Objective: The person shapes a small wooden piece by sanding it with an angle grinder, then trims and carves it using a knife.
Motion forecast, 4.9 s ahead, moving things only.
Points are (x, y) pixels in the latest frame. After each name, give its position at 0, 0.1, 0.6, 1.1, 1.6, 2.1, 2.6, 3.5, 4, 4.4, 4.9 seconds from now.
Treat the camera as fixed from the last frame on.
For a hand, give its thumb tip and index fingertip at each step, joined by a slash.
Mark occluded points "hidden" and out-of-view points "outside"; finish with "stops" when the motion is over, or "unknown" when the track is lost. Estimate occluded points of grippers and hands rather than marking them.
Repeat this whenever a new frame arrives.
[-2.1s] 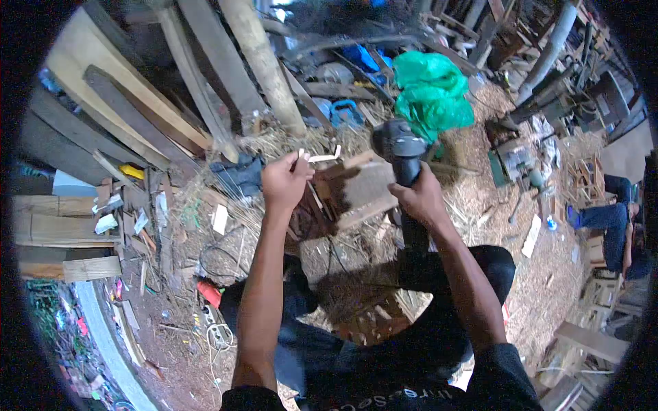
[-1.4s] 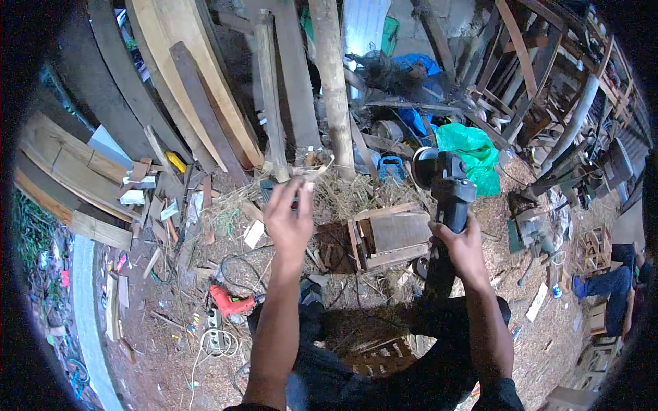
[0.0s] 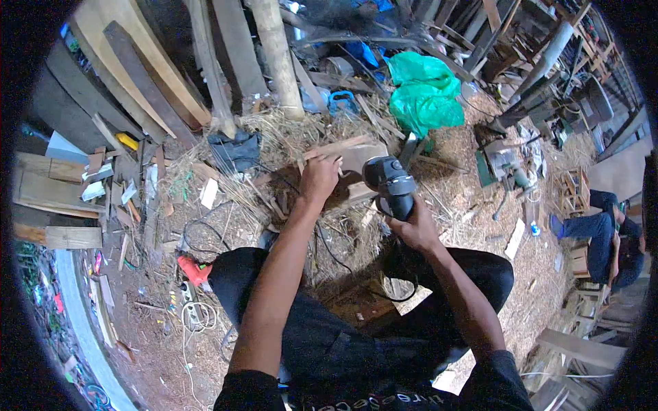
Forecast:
black angle grinder: (398, 195) (396, 199) (382, 194) (375, 195) (375, 193) (374, 192) (374, 189) (371, 187) (369, 187) (369, 185) (383, 178)
small U-shaped wooden piece: (338, 160) (341, 166) (345, 168) (345, 169) (346, 169) (345, 171) (347, 173) (347, 171) (346, 172) stops
left hand: (340, 161)/(338, 156) (342, 166)/(340, 163) (346, 169)/(341, 168) (346, 171)/(340, 170) (345, 173)/(340, 171) stops
right hand: (388, 218)/(402, 195) (389, 222)/(404, 197) (377, 217)/(392, 195) (371, 216)/(387, 194) (369, 214)/(387, 191) (369, 211)/(388, 191) (366, 210)/(387, 192) (368, 210)/(384, 194) (364, 211)/(382, 194) (363, 210)/(380, 194) (376, 202)/(394, 186)

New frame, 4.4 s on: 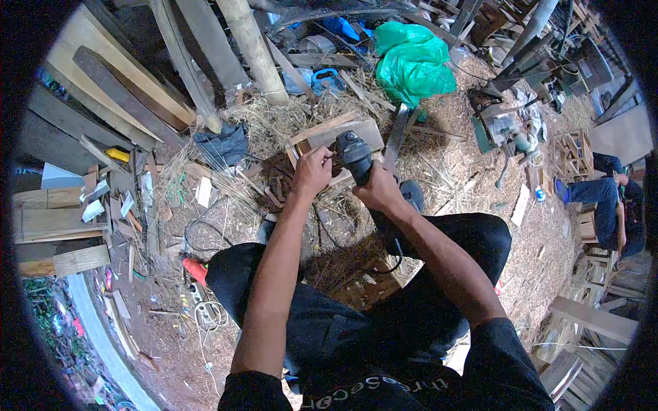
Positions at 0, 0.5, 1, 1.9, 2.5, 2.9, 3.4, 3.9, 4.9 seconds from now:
black angle grinder: (359, 164) (373, 155) (362, 165) (385, 127) (418, 123) (414, 119) (403, 120) (403, 128) (370, 175)
small U-shaped wooden piece: (332, 154) (330, 156) (334, 155) (290, 118) (199, 90) (179, 85) (164, 65) (260, 118) (324, 154)
left hand: (328, 159)/(328, 155) (331, 158)/(326, 155) (331, 158)/(330, 153) (267, 116)/(267, 115) (150, 113)/(155, 111) (163, 149)/(133, 163) (200, 188)/(186, 220) (229, 125)/(213, 107) (323, 151)/(326, 144)
right hand: (355, 191)/(373, 172) (368, 181)/(386, 162) (360, 189)/(376, 170) (372, 153)/(394, 130) (394, 151)/(410, 136) (392, 148)/(408, 131) (383, 152)/(398, 132) (387, 161)/(401, 136) (370, 201)/(379, 167)

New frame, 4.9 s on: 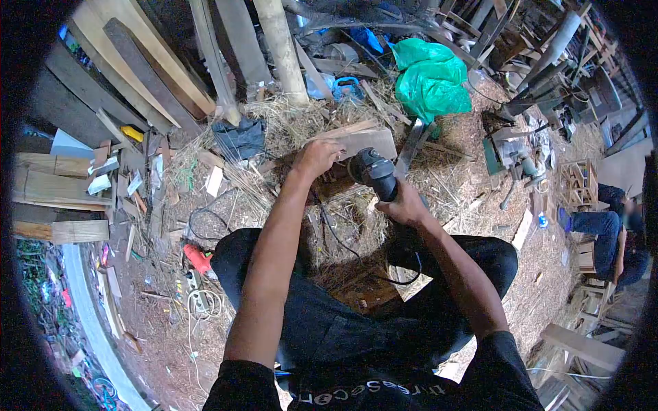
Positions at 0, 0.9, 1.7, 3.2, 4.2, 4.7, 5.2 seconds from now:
right hand: (380, 206)/(392, 175) (368, 200)/(377, 176) (373, 201)/(381, 181) (372, 201)/(379, 181) (369, 199)/(378, 178) (372, 201)/(381, 178) (376, 201)/(385, 174)

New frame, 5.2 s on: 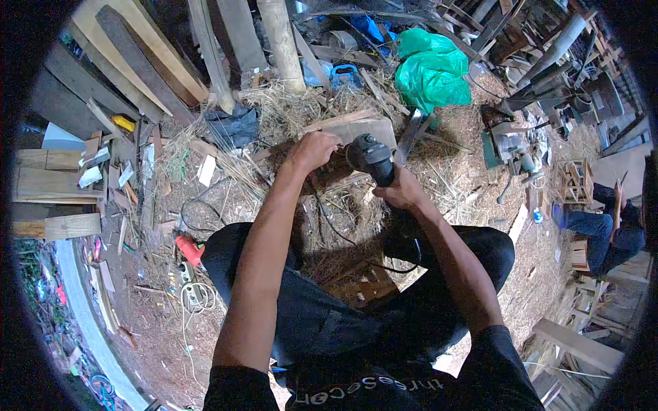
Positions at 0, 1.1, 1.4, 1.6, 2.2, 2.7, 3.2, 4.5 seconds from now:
black angle grinder: (379, 166) (371, 165) (385, 159) (397, 146) (423, 132) (429, 130) (431, 147) (372, 172)
small U-shaped wooden piece: (339, 147) (338, 146) (319, 134) (307, 103) (269, 70) (280, 63) (332, 79) (340, 146)
left hand: (331, 147)/(338, 144) (334, 147)/(341, 142) (311, 131)/(311, 123) (284, 101)/(285, 97) (233, 76)/(236, 72) (248, 63)/(250, 57) (313, 75)/(307, 64) (336, 149)/(334, 143)
right hand: (376, 193)/(385, 165) (368, 190)/(378, 168) (379, 184)/(393, 159) (389, 175)/(407, 147) (396, 165)/(417, 127) (402, 161)/(426, 127) (409, 175)/(429, 145) (368, 194)/(383, 171)

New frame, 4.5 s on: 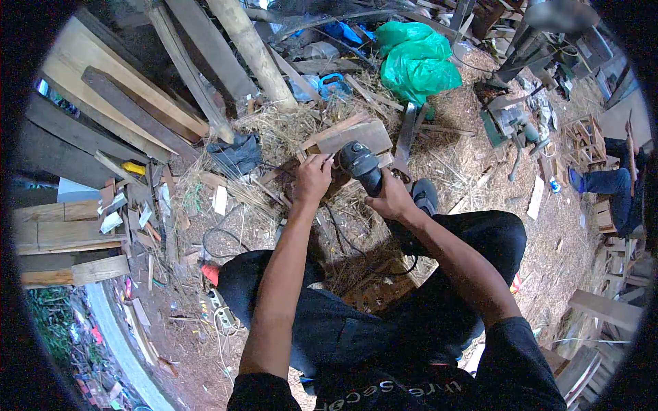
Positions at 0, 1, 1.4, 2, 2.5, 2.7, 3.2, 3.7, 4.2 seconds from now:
black angle grinder: (369, 176) (364, 176) (364, 174) (367, 173) (364, 171) (362, 171) (361, 168) (372, 162) (368, 173)
small U-shaped wooden piece: (332, 157) (331, 156) (331, 156) (331, 158) (331, 157) (331, 158) (333, 160) (332, 166) (334, 176)
left hand: (329, 160)/(326, 155) (328, 159)/(326, 156) (330, 160)/(327, 156) (332, 159)/(329, 156) (331, 160)/(327, 157) (331, 161)/(328, 158) (332, 163)/(330, 158) (329, 166)/(329, 160) (332, 182)/(330, 179)
right hand: (368, 198)/(380, 173) (366, 200)/(377, 177) (367, 201)/(377, 177) (364, 198)/(379, 172) (362, 195)/(376, 173) (360, 196)/(376, 175) (359, 193)/(374, 171) (368, 185)/(386, 163) (370, 197)/(384, 176)

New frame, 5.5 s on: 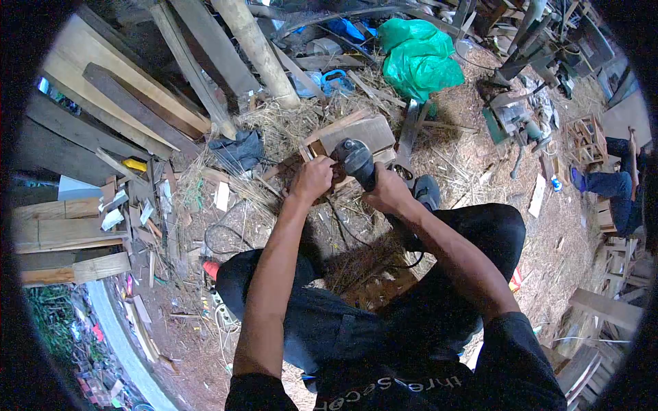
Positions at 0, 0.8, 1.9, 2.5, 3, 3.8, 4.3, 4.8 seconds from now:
black angle grinder: (363, 171) (413, 92) (417, 103) (414, 111) (384, 132) (374, 136) (371, 142) (377, 136)
small U-shaped wooden piece: (335, 165) (281, 97) (266, 82) (270, 94) (268, 94) (279, 97) (277, 96) (296, 100)
left hand: (329, 167)/(331, 164) (252, 107)/(253, 106) (241, 103)/(237, 95) (240, 100)/(241, 98) (271, 104)/(260, 102) (277, 108)/(268, 105) (274, 105)/(265, 100) (288, 108)/(283, 99)
right hand: (368, 195)/(378, 172) (396, 127)/(414, 101) (393, 132)/(407, 116) (388, 141)/(404, 116) (369, 167)/(390, 121) (369, 168)/(385, 124) (371, 171)/(385, 128) (373, 170)/(391, 125)

